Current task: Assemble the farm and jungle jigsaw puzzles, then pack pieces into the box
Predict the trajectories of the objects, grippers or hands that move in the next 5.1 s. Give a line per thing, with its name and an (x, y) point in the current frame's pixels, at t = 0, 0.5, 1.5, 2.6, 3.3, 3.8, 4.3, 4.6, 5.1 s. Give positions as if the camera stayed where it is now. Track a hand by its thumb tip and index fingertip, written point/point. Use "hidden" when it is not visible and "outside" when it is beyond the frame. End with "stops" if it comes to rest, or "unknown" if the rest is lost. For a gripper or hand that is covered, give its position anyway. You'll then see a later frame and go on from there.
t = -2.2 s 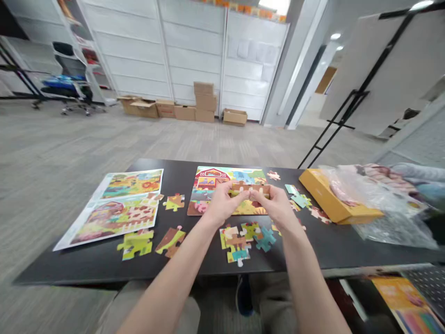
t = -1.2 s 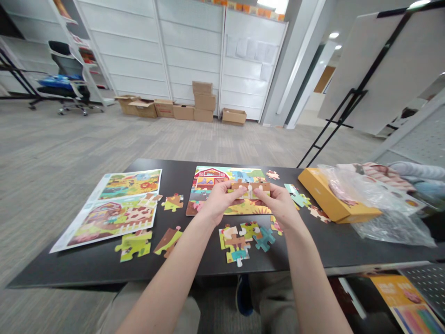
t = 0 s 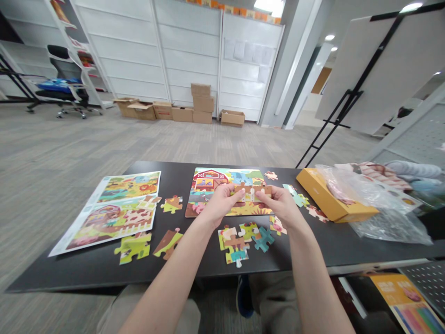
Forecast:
brown and green fence puzzle piece: (243, 193) (239, 190) (239, 193) (243, 207) (242, 209) (242, 210) (243, 210) (242, 209) (252, 207)
fence corner puzzle piece: (262, 193) (268, 189) (271, 190) (272, 202) (271, 206) stops
left hand: (253, 191)/(250, 193) (248, 186)/(244, 190) (251, 199)/(239, 188) (241, 212)/(240, 204) (243, 214)/(243, 205) (242, 215)/(243, 203) (243, 215)/(245, 201) (242, 214)/(245, 202) (254, 214)/(255, 202)
right hand: (255, 193)/(255, 196) (262, 189)/(259, 191) (271, 189)/(269, 191) (268, 204)/(267, 200) (268, 212)/(265, 206) stops

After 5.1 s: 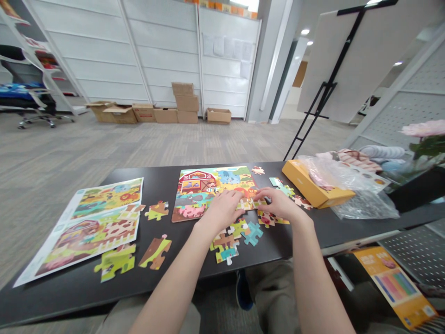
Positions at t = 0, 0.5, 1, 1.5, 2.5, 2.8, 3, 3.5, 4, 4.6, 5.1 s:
left hand: (243, 210)/(243, 198) (247, 209)/(246, 204) (247, 209)/(246, 206) (247, 208)/(245, 206) (244, 208)/(246, 206) (243, 209)/(250, 205) (242, 210)/(251, 204) (240, 211)/(252, 209) stops

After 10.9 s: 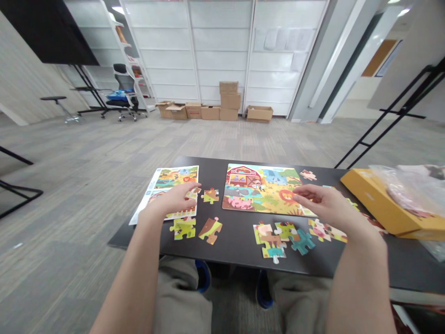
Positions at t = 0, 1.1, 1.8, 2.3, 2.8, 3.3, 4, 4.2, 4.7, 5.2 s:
brown and cream puzzle piece: (193, 190) (195, 193) (290, 199) (290, 200) (294, 203) hidden hidden hidden hidden hidden
left hand: (192, 201)/(198, 186) (198, 195)/(196, 194) (289, 203)/(290, 202) (291, 216)/(290, 206) (299, 214)/(295, 211) (298, 214)/(294, 211) (300, 215)/(301, 207) (297, 209)/(299, 201) (265, 210)/(264, 210) (264, 210)/(265, 210)
right hand: (292, 197)/(292, 198) (305, 198)/(303, 199) (309, 210)/(305, 201) (306, 212)/(303, 206) (307, 213)/(304, 207) (312, 214)/(307, 204) (350, 202)/(343, 200) (355, 207)/(347, 205) (328, 212)/(325, 213) (326, 218)/(328, 218)

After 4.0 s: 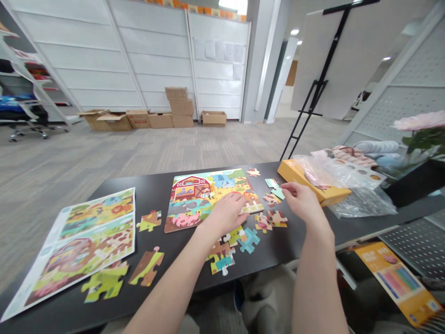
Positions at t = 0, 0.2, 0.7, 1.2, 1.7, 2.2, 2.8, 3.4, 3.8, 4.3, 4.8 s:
brown and cream puzzle piece: hidden hidden hidden hidden hidden (218, 200) (218, 196) (231, 195) hidden hidden hidden
cow pattern puzzle piece: (272, 199) (272, 199) (272, 199) (272, 199) (275, 201) (240, 199) (245, 192) (239, 192) (250, 191) (248, 193) (242, 186)
left hand: (247, 213)/(248, 206) (243, 209)/(245, 201) (214, 220)/(214, 220) (212, 221)/(214, 220) (209, 216)/(212, 215) (222, 213)/(224, 199) (217, 193)/(216, 193) (228, 197)/(229, 191) (239, 219)/(239, 214) stops
right hand: (283, 190)/(279, 189) (287, 194)/(283, 193) (270, 203)/(269, 204) (271, 208)/(273, 207) (272, 196)/(280, 191) (246, 196)/(247, 193) (246, 186)/(247, 187) (239, 190)/(241, 186) (254, 187)/(257, 186) (254, 191)/(252, 188) (246, 185)/(249, 181)

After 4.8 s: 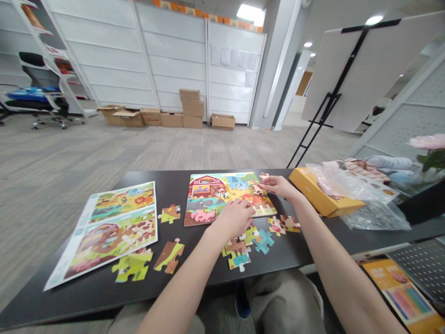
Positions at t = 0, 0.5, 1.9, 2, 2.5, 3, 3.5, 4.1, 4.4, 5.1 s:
brown spotted puzzle piece: (291, 224) (291, 224) (262, 192) (262, 192) (261, 190) (264, 195) (263, 192) (263, 194) stops
right hand: (260, 188)/(262, 185) (276, 185)/(276, 186) (263, 189)/(259, 189) (262, 191)/(258, 189) (265, 188)/(260, 184) (262, 192)/(259, 191) (260, 189)/(259, 186) (262, 195)/(262, 191) (265, 197)/(263, 192) (265, 200)/(259, 195)

